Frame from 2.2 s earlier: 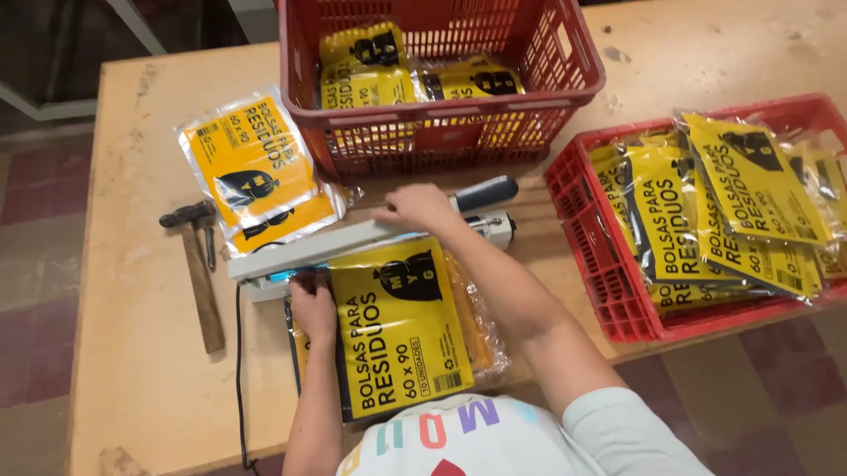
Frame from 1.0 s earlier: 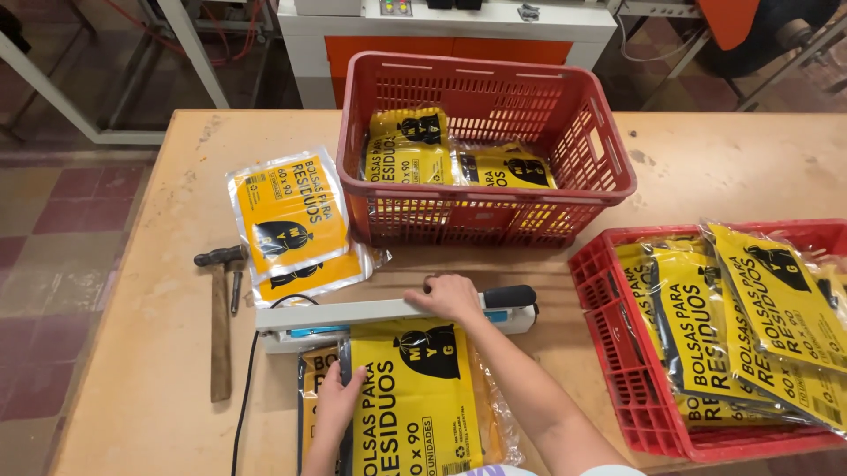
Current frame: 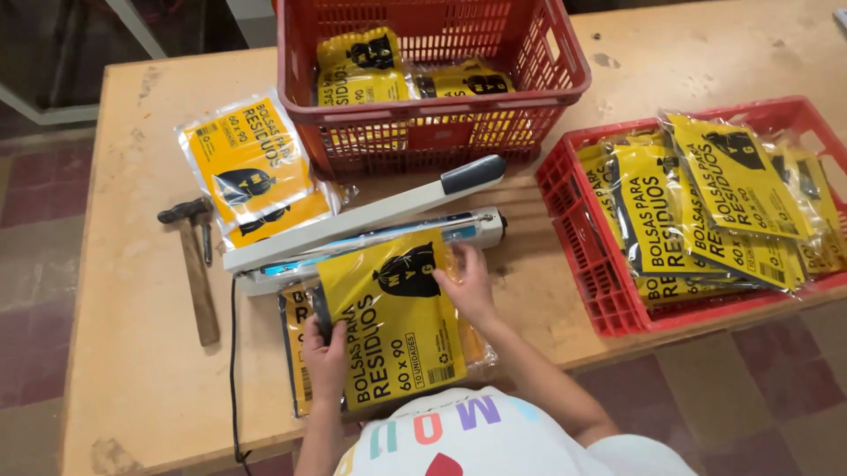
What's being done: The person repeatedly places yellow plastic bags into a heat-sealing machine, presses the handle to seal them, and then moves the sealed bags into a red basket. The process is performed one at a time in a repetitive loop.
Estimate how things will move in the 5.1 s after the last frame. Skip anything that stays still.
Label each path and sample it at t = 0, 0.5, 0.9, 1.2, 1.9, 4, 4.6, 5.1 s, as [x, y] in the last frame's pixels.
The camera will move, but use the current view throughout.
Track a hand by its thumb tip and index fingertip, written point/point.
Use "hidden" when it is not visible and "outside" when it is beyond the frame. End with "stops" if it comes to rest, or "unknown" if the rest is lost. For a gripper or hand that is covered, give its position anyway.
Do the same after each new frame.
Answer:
yellow pack of garbage bags: [390, 319] [423, 315] [419, 334] [445, 332] [688, 199] hidden hidden [674, 208]
stack of yellow garbage bag packs: [360, 73] [360, 73] [360, 73] [360, 73] [360, 73] [345, 85] outside outside
left hand: [345, 325]/[340, 327] [344, 294]/[349, 290] [411, 304]/[397, 254] [410, 301]/[408, 291] [409, 302]/[410, 302] unknown
right hand: [434, 271]/[449, 247] [481, 307]/[472, 307] [487, 334]/[478, 336] [526, 331]/[505, 331] [699, 152]/[712, 124] [361, 101]/[376, 104] [355, 21]/[361, 3] outside

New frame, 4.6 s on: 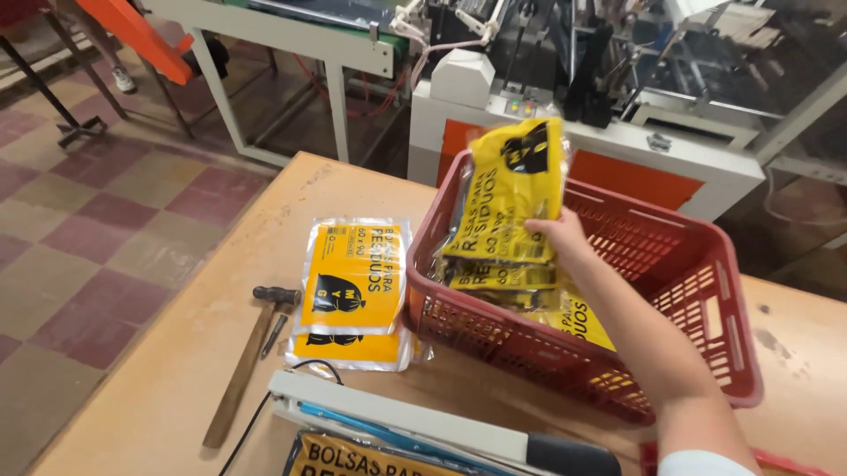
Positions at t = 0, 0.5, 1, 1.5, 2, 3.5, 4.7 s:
stack of yellow garbage bag packs: [507, 205] [794, 378] outside outside outside stops
right hand: [518, 228]/[531, 212] [836, 391]/outside outside outside outside outside outside

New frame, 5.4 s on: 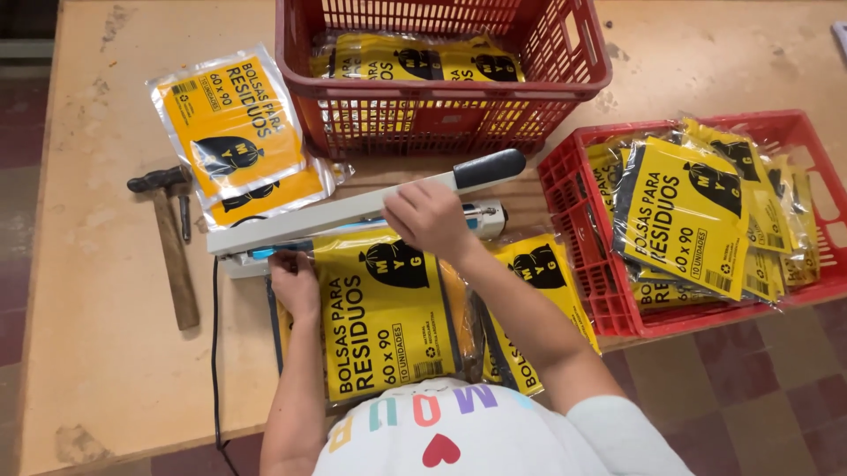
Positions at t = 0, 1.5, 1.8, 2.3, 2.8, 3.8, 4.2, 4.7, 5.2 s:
yellow pack of garbage bags: [386, 315] [384, 286] [383, 272] [390, 295] [405, 308] [399, 338] [405, 321] [651, 190] [701, 214]
yellow pack of garbage bags: [536, 308] [536, 308] [536, 308] [536, 308] [536, 308] [536, 308] [536, 308] [536, 308] [571, 323]
left hand: [301, 257]/[298, 257] [347, 274]/[333, 273] [349, 274]/[337, 273] [356, 296]/[348, 291] [363, 320]/[364, 308] [339, 371]/[347, 379] [350, 371]/[357, 381] [331, 341]/[331, 348] [352, 356]/[357, 349]
right hand: [381, 208]/[392, 208] [366, 208]/[399, 214] [365, 205]/[400, 212] [368, 202]/[392, 208] [382, 257]/[383, 232] [464, 283]/[466, 276] [429, 315]/[424, 309] [782, 204]/[796, 198] [529, 292]/[561, 277]

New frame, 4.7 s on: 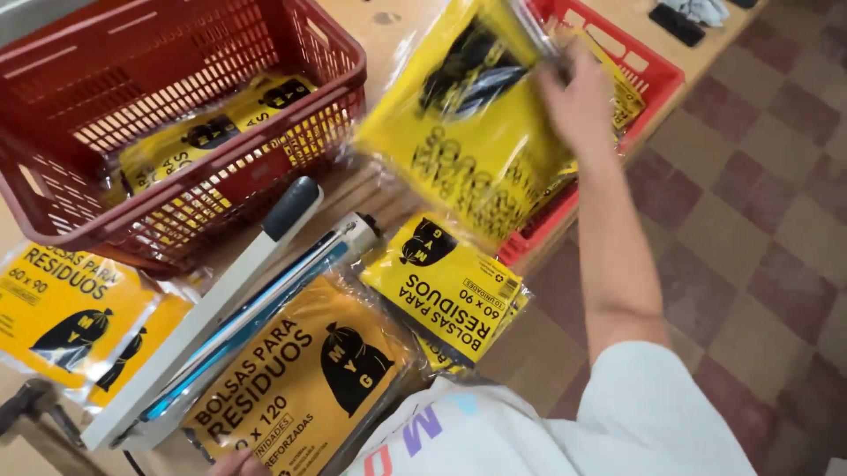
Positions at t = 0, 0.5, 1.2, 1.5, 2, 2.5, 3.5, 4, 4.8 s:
yellow pack of garbage bags: [463, 119] [511, 115] stops
yellow pack of garbage bags: [446, 286] [437, 286] [434, 289] [375, 255] [314, 396] [297, 434] [309, 410] [310, 398] [322, 374]
left hand: [255, 438]/[261, 444] [277, 439]/[280, 430] [299, 419]/[305, 413] [323, 389]/[309, 369] [257, 415]/[262, 409] [238, 464]/[242, 458] [258, 460]/[271, 463] [257, 424]/[267, 432] [218, 382]/[224, 381]
right hand: [529, 81]/[535, 70] [428, 264]/[447, 233] [431, 255]/[428, 241] [416, 266]/[410, 228] [345, 315]/[337, 302] [347, 315]/[336, 315] [378, 278]/[383, 274] [329, 308]/[328, 309] [313, 266]/[318, 266]

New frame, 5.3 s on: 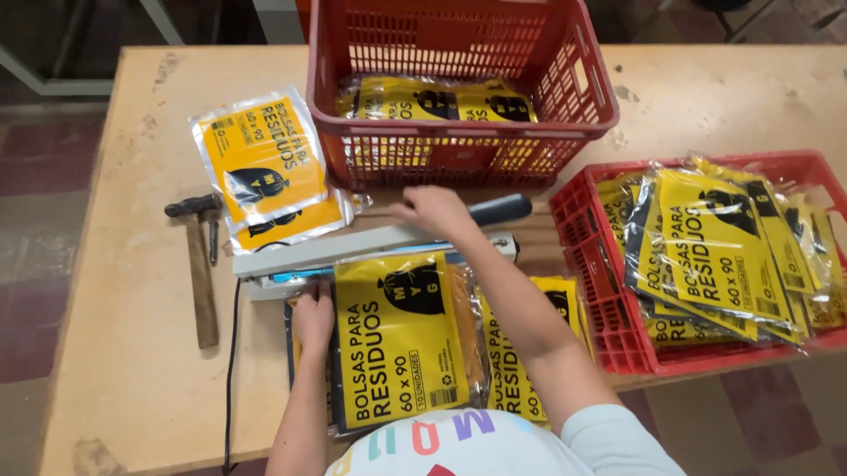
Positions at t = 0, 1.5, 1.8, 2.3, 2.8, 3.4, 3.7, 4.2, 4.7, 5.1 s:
yellow pack of garbage bags: [398, 338] [403, 337] [401, 335] [397, 343] [395, 359] [406, 316] [595, 249] [733, 254] stops
yellow pack of garbage bags: [529, 346] [529, 346] [529, 346] [529, 346] [529, 346] [529, 346] [529, 346] [533, 343] [526, 347] [512, 320]
left hand: [326, 283]/[324, 286] [356, 309]/[352, 304] [356, 310]/[342, 303] [357, 342]/[358, 344] [359, 357]/[359, 352] [378, 338]/[375, 338] [419, 338]/[423, 327] [409, 343]/[412, 337] [402, 356]/[407, 351] [413, 358]/[410, 333]
right hand: [391, 211]/[411, 214] [384, 232]/[414, 236] [397, 228]/[407, 224] [426, 271]/[428, 256] [451, 291]/[449, 292] [487, 341]/[479, 339] [708, 290]/[700, 283] [527, 338]/[570, 323] [551, 334]/[576, 324] [557, 359]/[567, 348]

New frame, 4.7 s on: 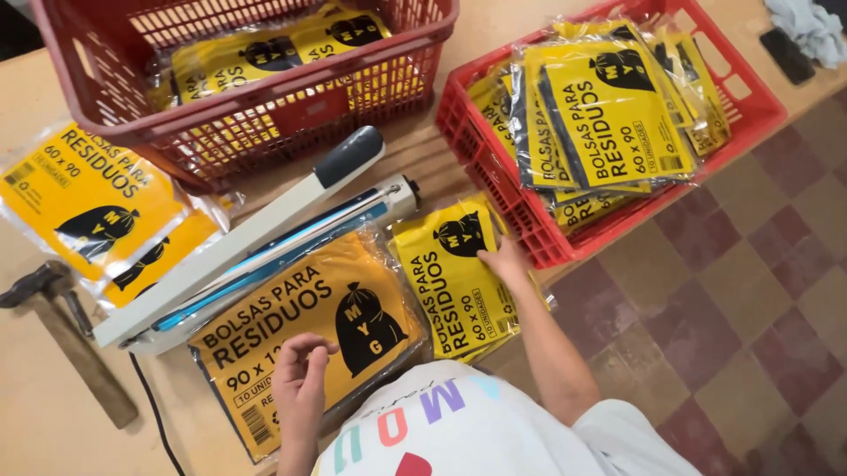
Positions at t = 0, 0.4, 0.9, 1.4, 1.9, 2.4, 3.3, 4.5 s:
yellow pack of garbage bags: [457, 278] [410, 272] [331, 340] [332, 324] [320, 327] stops
left hand: [321, 349]/[325, 341] [333, 346]/[323, 321] [245, 333]/[255, 340] [233, 313]/[234, 313] [220, 307]/[227, 309] [225, 303]/[235, 308] [245, 310]/[254, 313] [273, 344]/[281, 345]
right hand: [475, 256]/[496, 236] [467, 290]/[470, 278] [349, 288]/[356, 261] [351, 232]/[355, 232] [295, 230]/[311, 230] [258, 229]/[292, 220] [258, 223]/[301, 217] [344, 263]/[350, 242]

